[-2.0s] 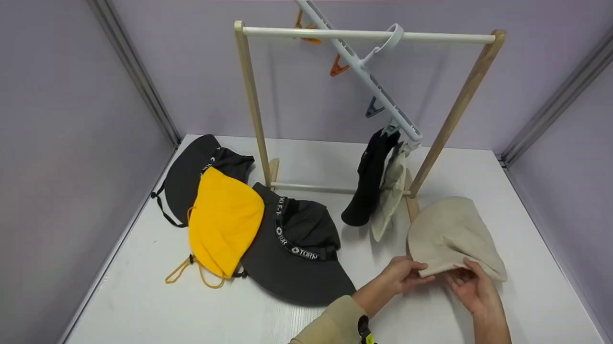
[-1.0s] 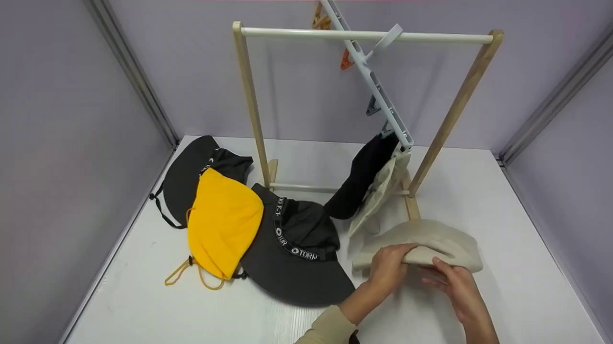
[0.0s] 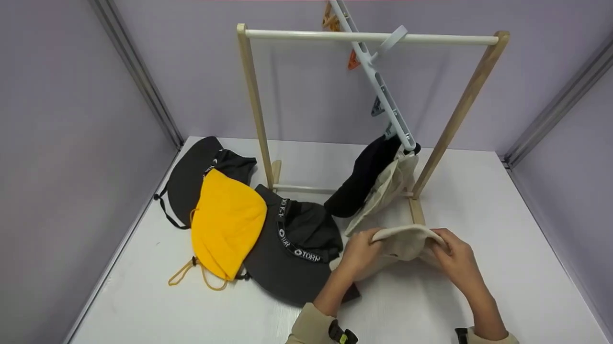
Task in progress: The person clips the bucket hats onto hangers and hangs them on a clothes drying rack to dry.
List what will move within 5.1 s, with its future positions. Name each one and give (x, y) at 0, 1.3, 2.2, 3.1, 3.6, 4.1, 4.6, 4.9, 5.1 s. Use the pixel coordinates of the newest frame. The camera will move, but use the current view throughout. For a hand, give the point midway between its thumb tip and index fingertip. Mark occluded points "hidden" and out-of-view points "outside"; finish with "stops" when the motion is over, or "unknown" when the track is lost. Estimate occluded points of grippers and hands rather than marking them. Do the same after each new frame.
beige bucket hat: (402, 248) (393, 254) (385, 258) (373, 257) (348, 253) (319, 251) (304, 245) (294, 241) (287, 241)
left hand: (387, 236) (387, 230) (386, 227) (379, 227) (352, 221) (320, 219) (296, 213) (281, 210) (274, 209)
right hand: (425, 238) (415, 240) (411, 243) (399, 242) (375, 239) (350, 233) (333, 224) (334, 191) (345, 175)

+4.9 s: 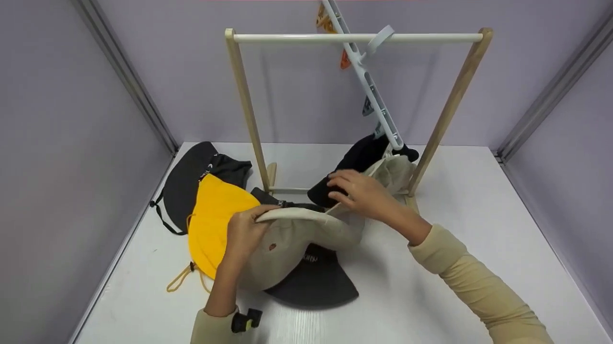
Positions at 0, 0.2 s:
right hand: (328, 192) (338, 175)

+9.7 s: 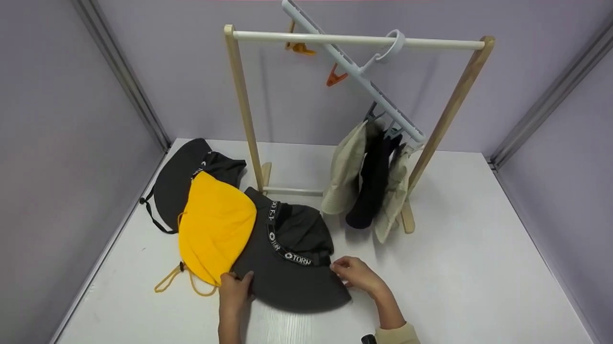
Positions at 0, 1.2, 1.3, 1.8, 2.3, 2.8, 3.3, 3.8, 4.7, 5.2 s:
dark gray bucket hat with lettered band: (288, 253) (285, 247) (285, 247) (288, 245) (293, 244) (313, 242) (311, 236) (309, 243) (295, 233) (300, 239)
left hand: (243, 276) (244, 269) (245, 269) (257, 271) (266, 270) (281, 263) (286, 261) (299, 211) (347, 222) (339, 218)
right hand: (330, 266) (317, 252) (315, 252) (315, 254) (320, 255) (330, 257) (324, 252) (326, 251) (329, 253) (335, 231)

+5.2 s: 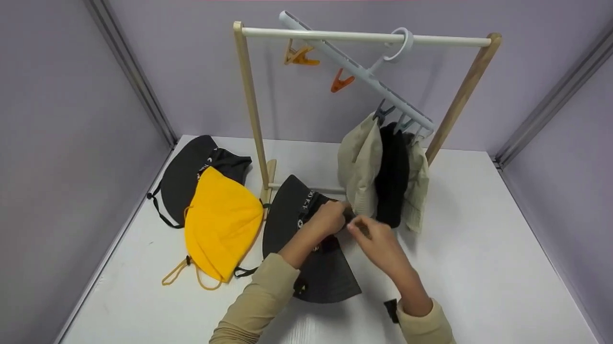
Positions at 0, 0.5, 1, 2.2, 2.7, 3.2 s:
dark gray bucket hat with lettered band: (306, 234) (305, 235) (315, 233) (327, 187) (322, 181) (321, 181)
left hand: (345, 214) (336, 221) (332, 190) (335, 152) (342, 154) (333, 153)
right hand: (342, 226) (345, 202) (354, 196) (334, 161) (337, 162) (339, 134)

